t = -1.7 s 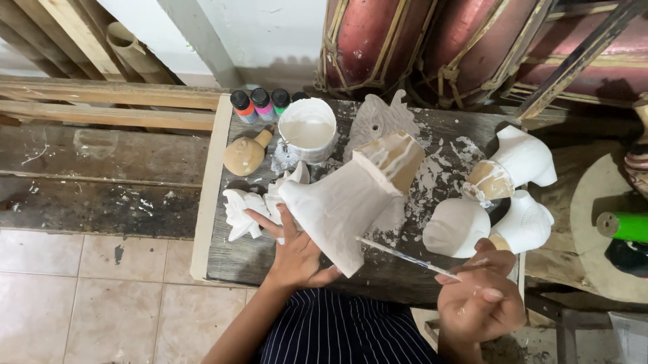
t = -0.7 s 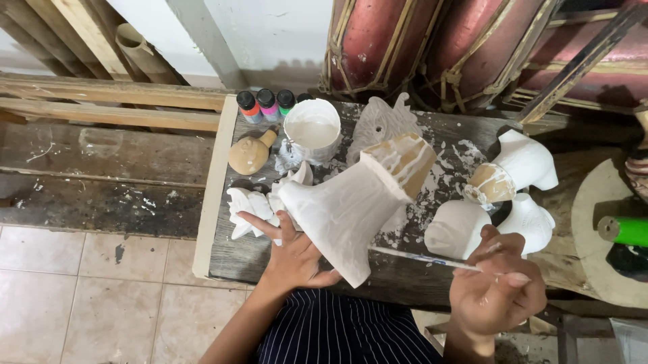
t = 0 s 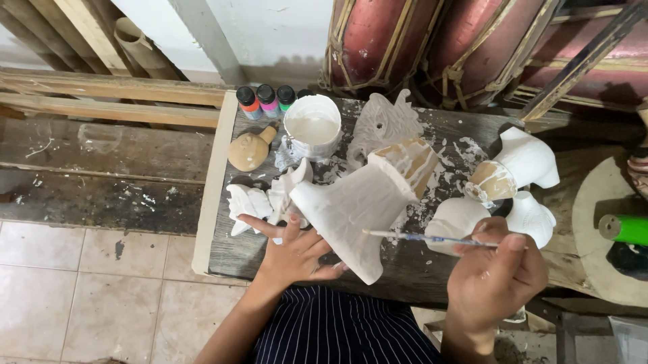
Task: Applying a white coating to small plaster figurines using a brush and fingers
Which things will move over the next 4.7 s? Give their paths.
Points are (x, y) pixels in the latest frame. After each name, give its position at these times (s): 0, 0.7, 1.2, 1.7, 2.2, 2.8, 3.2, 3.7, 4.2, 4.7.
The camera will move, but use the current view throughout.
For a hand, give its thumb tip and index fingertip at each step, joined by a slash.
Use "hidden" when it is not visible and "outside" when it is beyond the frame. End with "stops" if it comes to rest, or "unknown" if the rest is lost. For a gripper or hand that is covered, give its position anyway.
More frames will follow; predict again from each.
large white-coated torso figurine: (359, 205) (358, 202) (373, 189) (438, 169) (440, 179) (450, 175) (463, 154) (491, 126) (487, 127) (491, 112)
thin blue and white paintbrush: (433, 239) (434, 260) (540, 260) (590, 293) (601, 312) (606, 325) (613, 336) (612, 339) (607, 333) (590, 304)
left hand: (348, 258)/(352, 258) (348, 263)/(337, 231) (353, 264)/(359, 204) (422, 227)/(455, 171) (450, 222)/(450, 188) (508, 214)/(463, 187) (557, 160)/(479, 163) (595, 127)/(482, 135) (584, 115)/(485, 125) (523, 142)/(546, 110)
right hand: (517, 237)/(481, 244) (518, 248)/(480, 257) (626, 283)/(590, 279) outside/(638, 318) outside/(643, 341) outside outside outside outside outside/(636, 331)

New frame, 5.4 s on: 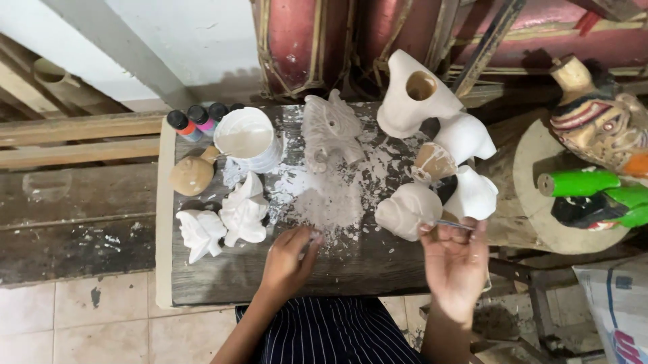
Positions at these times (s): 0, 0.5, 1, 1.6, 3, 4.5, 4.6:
thin blue and white paintbrush: (442, 222) (390, 154) (394, 145) (407, 158) (358, 135) (308, 124) (305, 120)
grey carved puppet head with crown: (330, 131) (330, 131) (330, 131) (321, 128) (294, 200) (291, 189) (291, 188)
left hand: (319, 240)/(318, 239) (316, 190)/(299, 175) (326, 172)/(296, 153) (320, 170)/(297, 152) (291, 246)/(286, 215) (294, 223)/(308, 196) (302, 216)/(315, 190)
right hand: (483, 226)/(466, 223) (449, 157)/(428, 156) (447, 143)/(430, 144) (459, 159)/(440, 162) (388, 129)/(374, 132) (340, 97)/(331, 111) (339, 96)/(330, 110)

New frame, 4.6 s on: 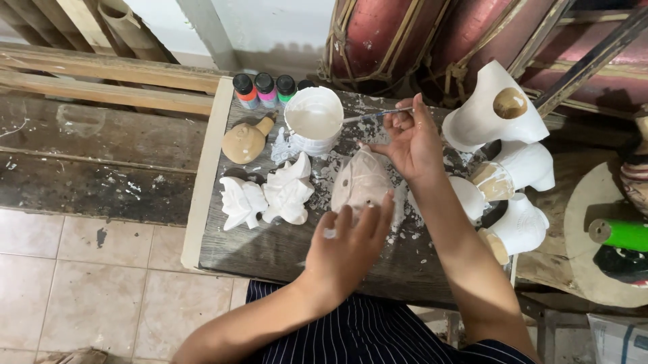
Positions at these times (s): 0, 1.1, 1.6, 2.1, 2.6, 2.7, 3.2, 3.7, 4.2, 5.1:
thin blue and white paintbrush: (377, 114) (442, 121) (432, 174) (414, 208) (416, 208) (413, 206) (406, 193) (426, 210) (426, 209) (330, 111)
grey carved puppet head with crown: (361, 183) (368, 184) (376, 193) (374, 193) (374, 194) (372, 193) (370, 188) (386, 185) (381, 188) (359, 194)
left hand: (364, 212)/(388, 191) (389, 214)/(405, 194) (364, 245)/(364, 189) (345, 240)/(363, 190) (350, 238)/(345, 202) (355, 238)/(345, 204) (360, 239)/(348, 190) (363, 227)/(350, 188) (348, 221)/(343, 196) (336, 158)/(291, 104)
right hand: (420, 97)/(405, 109) (484, 116)/(467, 120) (489, 159)/(468, 168) (483, 208)/(455, 205) (456, 214)/(439, 216) (448, 214)/(435, 217) (429, 201)/(421, 200) (440, 213)/(434, 213) (445, 211)/(439, 214) (331, 114)/(332, 114)

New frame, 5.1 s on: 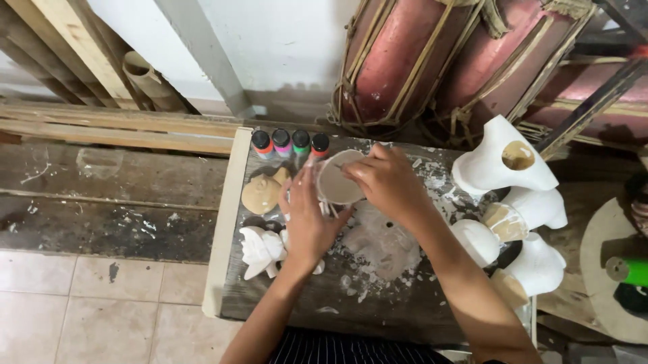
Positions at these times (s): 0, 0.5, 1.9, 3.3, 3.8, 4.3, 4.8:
thin blue and white paintbrush: (346, 170) (354, 195) (363, 196) (373, 203) (382, 210) stops
white cup of coating: (339, 180) (347, 183) (348, 192) (348, 195) stops
left hand: (353, 212)/(310, 166) (352, 207)/(324, 165) (359, 220)/(338, 178) (357, 219)/(338, 180) (363, 227)/(345, 186) (366, 230)/(348, 187) (361, 221)/(343, 182)
right hand: (348, 173)/(349, 172) (357, 193)/(350, 191) (366, 200)/(357, 197) (378, 201)/(370, 199) (380, 208)/(373, 208) stops

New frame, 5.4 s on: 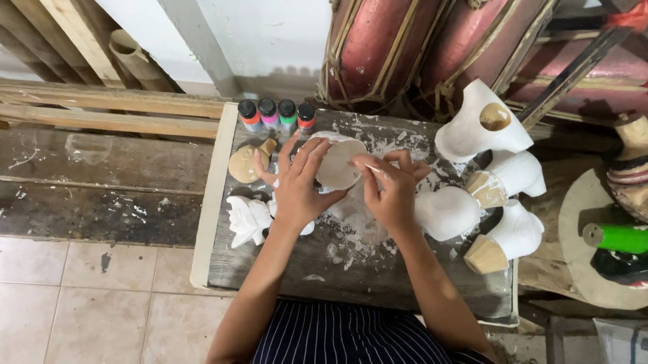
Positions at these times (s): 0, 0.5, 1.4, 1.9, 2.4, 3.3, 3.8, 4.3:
right hand: (363, 164)/(354, 163) (373, 162)/(366, 161) (365, 166)/(358, 168) (376, 161)/(367, 163) (372, 162)/(364, 161) (371, 166)/(361, 168) (371, 162)/(364, 167) (355, 160)/(347, 156)

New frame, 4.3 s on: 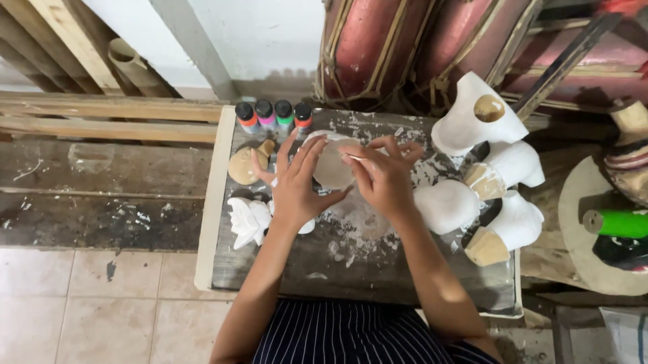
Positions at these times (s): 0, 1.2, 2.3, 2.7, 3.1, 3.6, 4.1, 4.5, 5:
thin blue and white paintbrush: (355, 158) (334, 174) (336, 170) (336, 168) (353, 157) (425, 195) (422, 197) (421, 188) (420, 190)
white cup of coating: (333, 162) (331, 158) (329, 159) (331, 161) (332, 158) (324, 144) stops
left hand: (348, 190)/(327, 141) (320, 150)/(322, 149) (309, 149)/(311, 143) (311, 151)/(313, 147) (311, 147)/(310, 144) (312, 141)/(301, 131) (326, 208)/(290, 181) (375, 239)/(349, 194) (372, 231)/(352, 201)
right hand: (349, 157)/(341, 153) (328, 187)/(323, 173) (347, 161)/(337, 160) (339, 165)/(337, 165) (370, 154)/(362, 151) (472, 192)/(458, 193) (456, 196)/(444, 194) (458, 186)/(448, 186) (462, 185)/(451, 187)

